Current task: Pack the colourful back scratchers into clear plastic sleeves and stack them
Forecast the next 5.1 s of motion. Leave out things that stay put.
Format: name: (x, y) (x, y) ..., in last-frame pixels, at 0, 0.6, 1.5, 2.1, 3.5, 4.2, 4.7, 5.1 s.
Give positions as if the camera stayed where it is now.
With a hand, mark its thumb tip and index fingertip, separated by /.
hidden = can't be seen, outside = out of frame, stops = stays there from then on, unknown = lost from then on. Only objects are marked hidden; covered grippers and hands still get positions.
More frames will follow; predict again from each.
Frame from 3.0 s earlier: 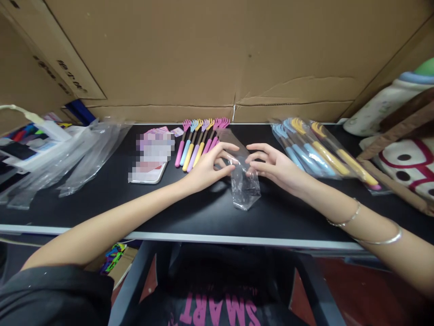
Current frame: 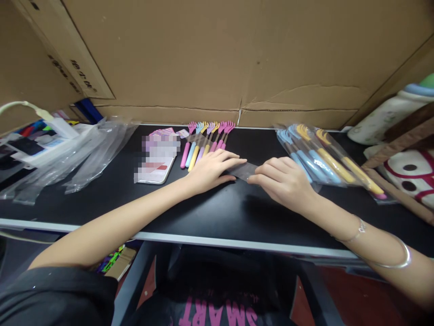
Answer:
clear plastic sleeve: (227, 163) (234, 182) (235, 168) (229, 172) (197, 139) (194, 143) (197, 151) (200, 155)
pink back scratcher: (224, 140) (224, 140) (224, 140) (224, 140) (223, 146) (253, 150) (263, 149) (279, 140)
left hand: (236, 176)/(245, 161) (242, 178)/(247, 176) (247, 180)/(246, 158) (243, 179)/(242, 164) (216, 142)/(210, 132) (214, 145)/(211, 135) (219, 158)/(218, 146) (220, 161)/(219, 147)
right hand: (253, 176)/(251, 179) (250, 181)/(248, 186) (250, 171)/(258, 160) (246, 176)/(249, 173) (223, 158)/(219, 155) (253, 159)/(257, 162) (264, 154)/(270, 155) (285, 144)/(288, 150)

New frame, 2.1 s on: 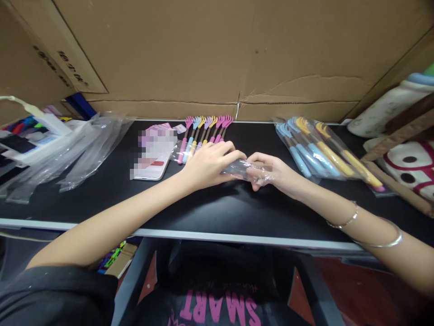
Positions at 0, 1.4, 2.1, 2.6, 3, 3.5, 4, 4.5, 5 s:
clear plastic sleeve: (227, 167) (194, 134) (191, 137) (195, 146) (198, 150) stops
pink back scratcher: (221, 136) (221, 141) (252, 144) (262, 143) (279, 133) (288, 138) (299, 155) (295, 156) (293, 156)
left hand: (242, 174)/(241, 158) (213, 136)/(207, 126) (212, 140)/(208, 130) (217, 153)/(216, 140) (218, 155)/(217, 141) (217, 156)/(215, 143) (215, 154)/(212, 140) (215, 157)/(215, 141) (216, 158)/(216, 144)
right hand: (245, 170)/(248, 167) (221, 153)/(217, 150) (252, 153)/(256, 156) (263, 148)/(269, 149) (284, 138)/(287, 144) (291, 140)/(287, 148) (306, 158)/(301, 161) (301, 160)/(295, 163) (300, 160)/(295, 161)

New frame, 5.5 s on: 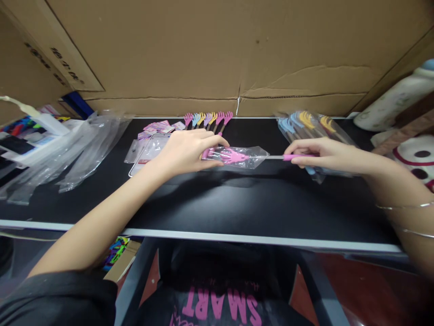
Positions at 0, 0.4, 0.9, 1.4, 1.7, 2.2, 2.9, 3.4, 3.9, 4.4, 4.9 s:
clear plastic sleeve: (201, 155) (202, 155) (204, 157) (216, 166) (213, 155) (222, 163) (216, 155) (225, 160) (226, 160) (231, 150) (236, 147)
pink back scratcher: (283, 158) (278, 158) (270, 160) (257, 166) (262, 161) (254, 166) (241, 160) (234, 162) (233, 163) (250, 151) (256, 147)
left hand: (222, 161)/(222, 145) (224, 163)/(226, 147) (225, 164)/(228, 148) (235, 175)/(238, 159) (222, 164)/(227, 145) (225, 166)/(233, 156) (216, 156)/(222, 149) (224, 162)/(232, 155) (225, 163)/(234, 153) (209, 156)/(217, 144) (208, 157)/(218, 143)
right hand: (290, 162)/(284, 162) (284, 162)/(280, 164) (275, 164)/(271, 164) (262, 170)/(260, 170) (267, 165)/(265, 165) (263, 172)/(259, 167) (269, 169)/(266, 168) (263, 168)/(259, 166) (264, 165)/(253, 165) (281, 151)/(271, 150) (291, 148)/(279, 146)

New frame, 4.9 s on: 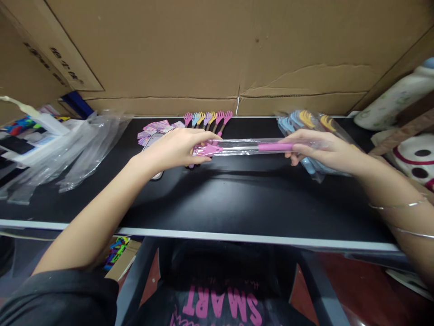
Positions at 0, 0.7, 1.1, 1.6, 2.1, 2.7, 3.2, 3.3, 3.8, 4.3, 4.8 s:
clear plastic sleeve: (236, 147) (238, 152) (237, 154) (232, 144) (233, 147) (236, 150) (249, 134) (258, 125) (255, 144) (248, 159) (246, 156)
pink back scratcher: (256, 147) (249, 151) (244, 154) (237, 145) (239, 149) (243, 146) (253, 132) (261, 123) (255, 144) (247, 161) (245, 160)
left hand: (208, 157)/(218, 142) (209, 153)/(218, 148) (209, 158)/(219, 150) (204, 155)/(209, 145) (203, 156)/(210, 146) (224, 162)/(220, 153) (227, 143)/(225, 139) (232, 133)/(230, 125) (249, 129)/(249, 130) (246, 158)/(250, 158) (246, 198)/(244, 191)
right hand: (291, 148)/(279, 145) (283, 151)/(279, 150) (280, 148)/(274, 150) (309, 116)/(280, 131) (287, 138)/(292, 140) (293, 133)/(303, 137) (320, 118)/(315, 121) (340, 110)/(338, 112) (278, 169)/(281, 172) (259, 189)/(259, 192) (259, 196)/(261, 197)

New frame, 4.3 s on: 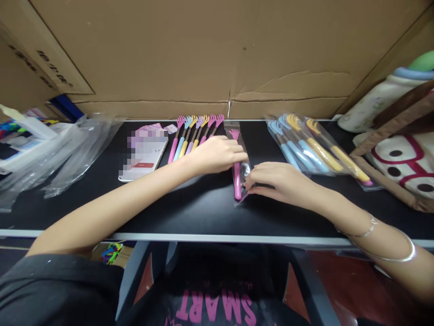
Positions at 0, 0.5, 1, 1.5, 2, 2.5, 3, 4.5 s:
clear plastic sleeve: (237, 160) (235, 158) (234, 157) (237, 154) (238, 154) (239, 153) (235, 151) (236, 151)
pink back scratcher: (237, 163) (234, 161) (232, 159) (235, 158) (236, 156) (237, 156) (234, 153) (234, 152)
left hand: (236, 160)/(241, 160) (236, 199)/(234, 192) (239, 198)/(231, 191) (235, 188)/(230, 187) (234, 178)/(238, 178) (236, 182)/(239, 180) (222, 177)/(235, 174) (223, 174)/(232, 167)
right hand: (248, 190)/(248, 192) (248, 196)/(250, 197) (245, 191)/(246, 191) (241, 183)/(247, 183) (238, 177)/(245, 173) (241, 175)/(243, 177) (249, 181)/(237, 175) (247, 183)/(235, 177)

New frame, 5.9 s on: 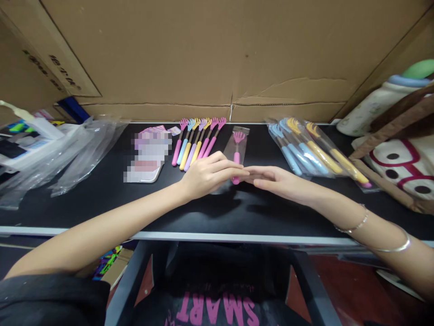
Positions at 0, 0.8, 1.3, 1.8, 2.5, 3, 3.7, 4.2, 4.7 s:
clear plastic sleeve: (236, 153) (238, 150) (244, 149) (238, 150) (348, 92) (340, 146) (321, 145) stops
pink back scratcher: (237, 155) (242, 153) (245, 155) (242, 157) (356, 102) (345, 147) (321, 145) stops
left hand: (235, 173)/(246, 172) (248, 190)/(252, 190) (247, 191)/(247, 193) (245, 191)/(250, 195) (233, 185)/(238, 189) (232, 187)/(240, 189) (231, 184)/(240, 188) (229, 184)/(238, 187) (199, 170)/(206, 167)
right hand: (248, 184)/(230, 174) (248, 173)/(243, 170) (247, 181)/(240, 172) (246, 182)/(240, 173) (366, 137)/(349, 130) (360, 157)/(348, 150) (326, 151)/(318, 145) (237, 177)/(241, 181) (240, 177)/(235, 179)

